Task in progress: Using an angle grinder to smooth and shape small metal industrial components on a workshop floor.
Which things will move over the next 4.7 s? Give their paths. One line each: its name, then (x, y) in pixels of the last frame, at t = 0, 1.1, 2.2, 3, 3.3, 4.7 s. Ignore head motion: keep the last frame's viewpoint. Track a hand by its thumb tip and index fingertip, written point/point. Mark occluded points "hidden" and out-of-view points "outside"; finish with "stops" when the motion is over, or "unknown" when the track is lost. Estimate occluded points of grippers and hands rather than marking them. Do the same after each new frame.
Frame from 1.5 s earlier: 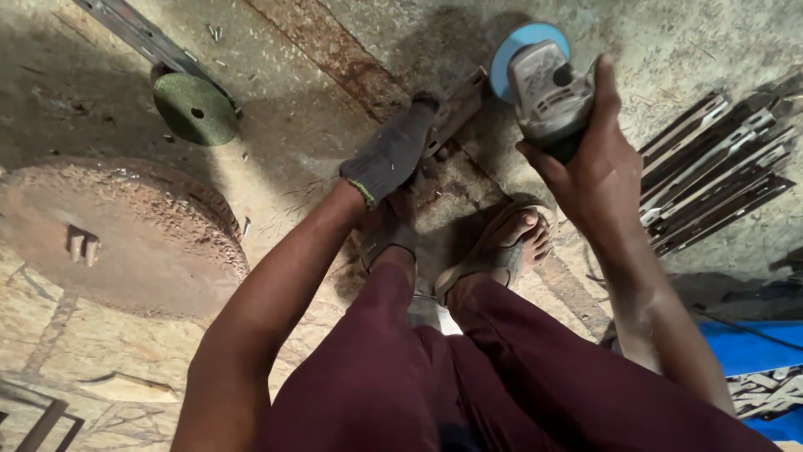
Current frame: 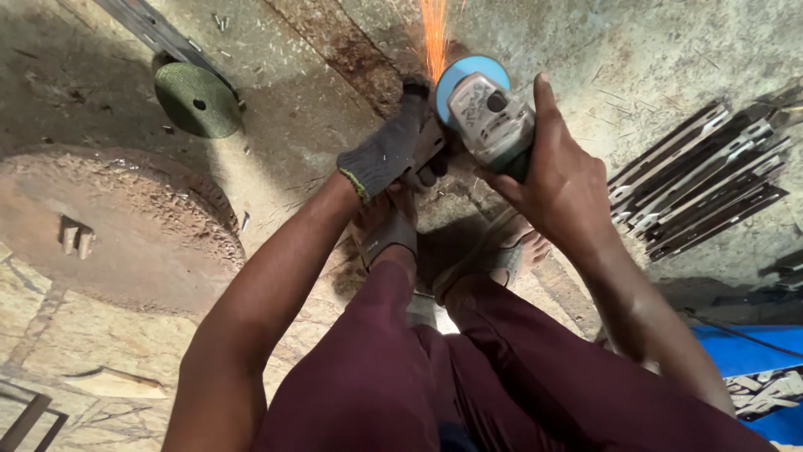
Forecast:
angle grinder with blue disc: (494, 126) (562, 190) (566, 200) (555, 201) (557, 201) (577, 201)
slotted metal bracket: (429, 141) (350, 74) (434, 119) (415, 120) (428, 124) hidden
left hand: (413, 90)/(436, 115) (391, 124)/(372, 83) (416, 140)/(433, 124) (409, 150)/(391, 123) (431, 166)/(412, 133) (420, 85)/(424, 84)
right hand: (484, 180)/(554, 81) (547, 207)/(598, 168) (547, 221)/(598, 173) (538, 221)/(579, 167) (538, 221)/(582, 167) (557, 220)/(605, 173)

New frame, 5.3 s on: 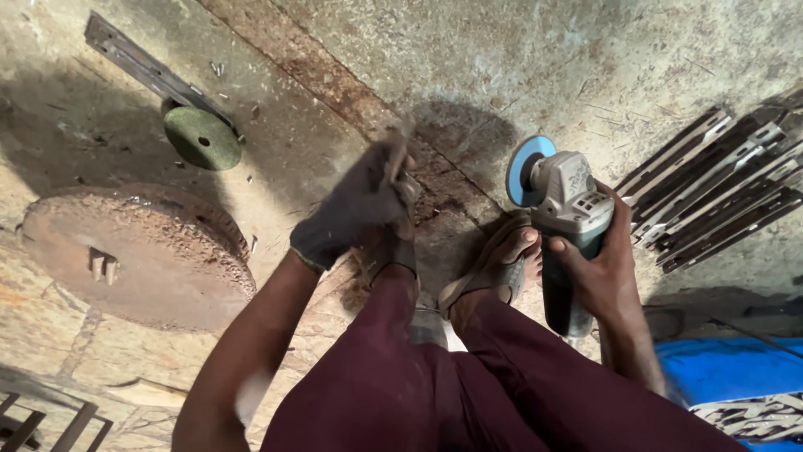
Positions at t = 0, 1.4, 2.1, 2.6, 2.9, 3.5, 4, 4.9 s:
angle grinder with blue disc: (572, 220) (542, 221) (528, 204) (532, 205) (533, 203) (529, 204) (538, 207) (534, 226)
slotted metal bracket: (393, 166) (420, 171) (421, 166) (422, 168) (417, 168) (427, 166) (425, 164) (402, 160)
left hand: (401, 193)/(406, 153) (427, 186)/(405, 181) (429, 182)/(407, 177) (425, 184)/(406, 178) (427, 180)/(410, 178) (425, 183)/(407, 178) (425, 183)/(404, 178) (406, 184)/(384, 174)
right hand: (547, 240)/(601, 188) (524, 246)/(569, 178) (525, 214)/(549, 161) (538, 207)/(549, 165) (543, 200)/(539, 171) (523, 216)/(552, 163) (524, 222)/(568, 166) (533, 233)/(553, 189)

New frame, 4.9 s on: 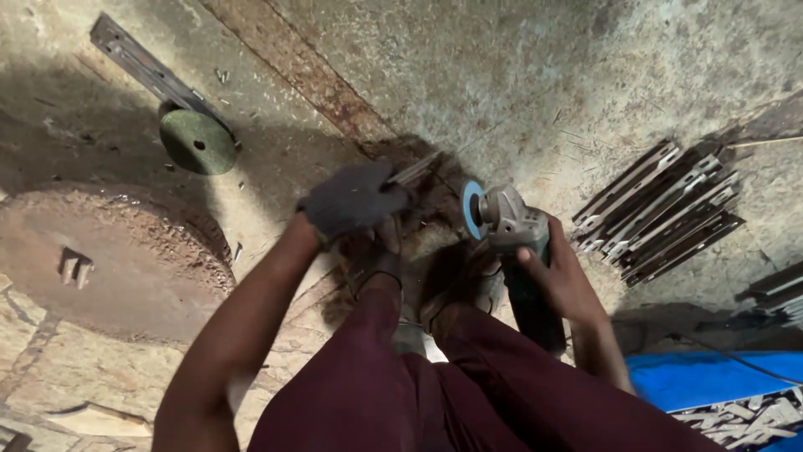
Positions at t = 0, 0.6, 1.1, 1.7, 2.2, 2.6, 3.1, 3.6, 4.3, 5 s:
angle grinder with blue disc: (518, 244) (522, 229) (515, 215) (520, 221) (518, 215) (518, 221) (518, 209) (542, 243) (522, 241) (536, 240)
slotted metal bracket: (401, 177) (411, 173) (410, 174) (411, 176) (410, 178) (411, 176) (410, 177) (410, 180) (409, 178) (367, 116)
left hand: (405, 198)/(384, 190) (410, 194)/(388, 190) (414, 190)/(391, 192) (411, 191)/(388, 190) (410, 192)/(393, 187) (406, 196)/(389, 185) (409, 195)/(391, 186) (415, 210)/(392, 185) (390, 189)/(404, 198) (396, 202)/(400, 173)
right hand: (518, 249)/(534, 212) (513, 245)/(542, 199) (513, 219)/(536, 181) (526, 218)/(530, 191) (525, 215)/(521, 190) (516, 227)/(540, 182) (530, 203)/(520, 181) (547, 264)/(551, 217) (514, 259)/(535, 210) (529, 256)/(554, 215)

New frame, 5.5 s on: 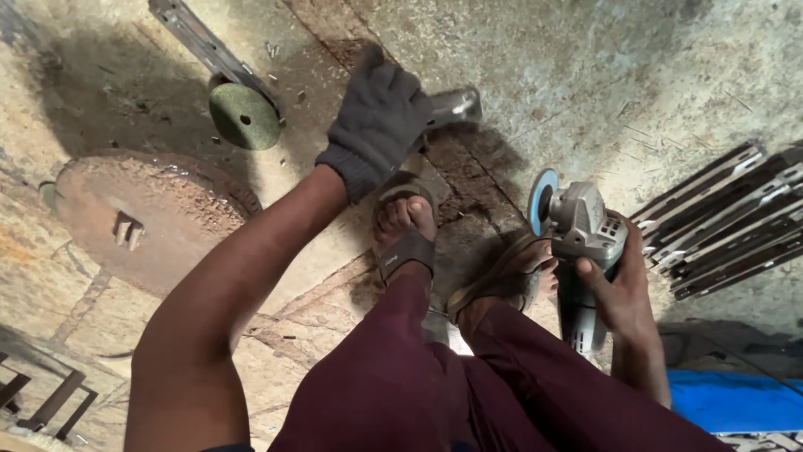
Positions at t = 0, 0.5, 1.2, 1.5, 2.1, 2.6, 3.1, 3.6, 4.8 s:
angle grinder with blue disc: (587, 244) (581, 239) (583, 243) (588, 245) (594, 242) (604, 241) (591, 248) (571, 253) (563, 254)
slotted metal bracket: (427, 110) (431, 127) (466, 157) (483, 156) (499, 157) (451, 153) (483, 175) (486, 193) (479, 192)
left hand: (411, 106)/(411, 102) (427, 142)/(416, 112) (456, 201)/(461, 194) (473, 176)/(474, 194) (496, 175)/(486, 199) (465, 181)/(480, 161) (492, 210)/(495, 202) (489, 220)/(490, 198) (487, 221)/(491, 200)
right hand: (577, 262)/(609, 214) (571, 260)/(607, 216) (573, 263)/(608, 212) (575, 265)/(607, 214) (581, 265)/(617, 214) (594, 261)/(629, 216) (581, 275)/(611, 217) (557, 285)/(588, 217) (549, 289)/(583, 214)

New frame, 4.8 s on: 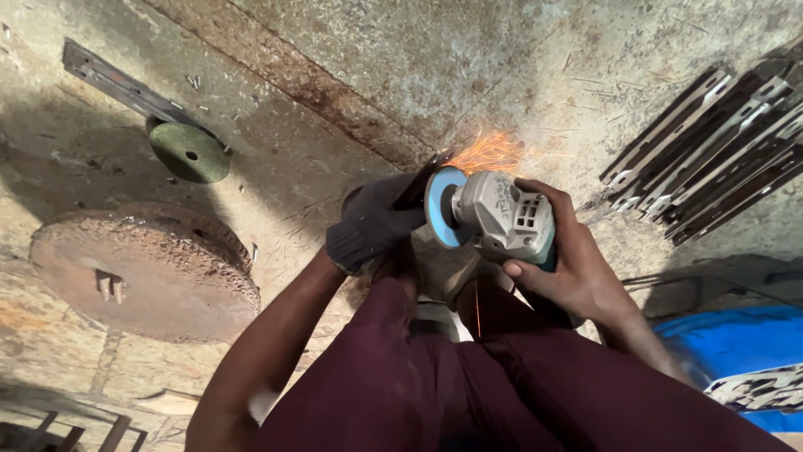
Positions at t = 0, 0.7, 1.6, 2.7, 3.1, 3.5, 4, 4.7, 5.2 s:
angle grinder with blue disc: (514, 229) (535, 232) (557, 221) (565, 223) (564, 227) (549, 225) (515, 229) stops
slotted metal bracket: (420, 182) (397, 159) (357, 147) (380, 142) (348, 143) (408, 167) (424, 188) stops
left hand: (434, 210)/(437, 187) (418, 196)/(427, 192) (350, 147)/(397, 149) (361, 138)/(359, 123) (359, 180)/(363, 147) (403, 217)/(414, 179) (420, 229)/(424, 191) (419, 228)/(422, 182) (417, 230)/(419, 193)
right hand: (506, 268)/(527, 182) (530, 277)/(543, 191) (545, 254)/(577, 183) (555, 252)/(589, 184) (552, 257)/(586, 186) (538, 262)/(567, 187) (504, 271)/(536, 180) stops

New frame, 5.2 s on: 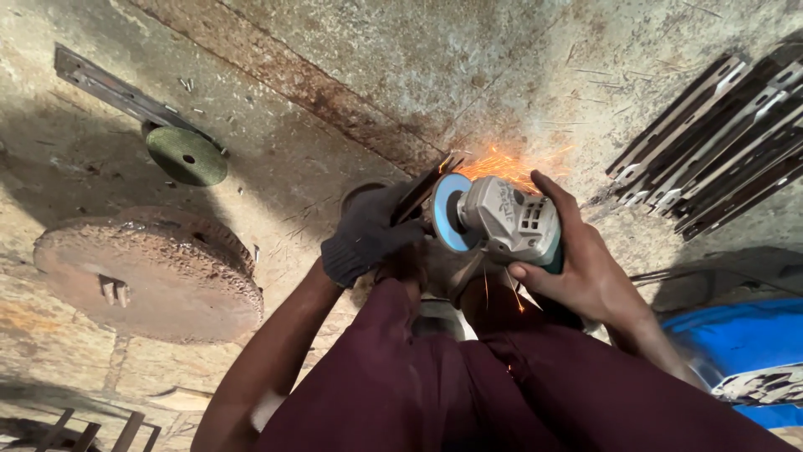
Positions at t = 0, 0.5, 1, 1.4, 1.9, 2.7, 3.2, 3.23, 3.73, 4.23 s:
angle grinder with blue disc: (519, 229) (522, 231) (524, 236) (529, 230) (527, 207) (506, 210) (507, 201) (503, 196) (504, 188) (533, 172)
slotted metal bracket: (423, 188) (425, 189) (417, 176) (409, 149) outside stops
slotted metal bracket: (678, 116) (678, 116) (678, 116) (678, 116) (678, 116) (713, 112) (642, 88) (647, 87) (457, 28) (404, 56)
left hand: (422, 229)/(423, 191) (422, 229)/(425, 182) (423, 219)/(423, 174) (412, 197)/(415, 162) outside (699, 109)/(668, 131) (660, 50)/(649, 59) (661, 47)/(650, 57) (453, 28)/(434, 16) (365, 64)/(359, 51)
right hand: (511, 272)/(541, 174) (511, 277)/(538, 181) (521, 282)/(535, 192) (527, 277)/(542, 183) (519, 242)/(536, 166) (502, 247)/(515, 166) (511, 237)/(515, 162) (510, 237)/(514, 165) (502, 224)/(519, 154) (520, 204)/(556, 133)

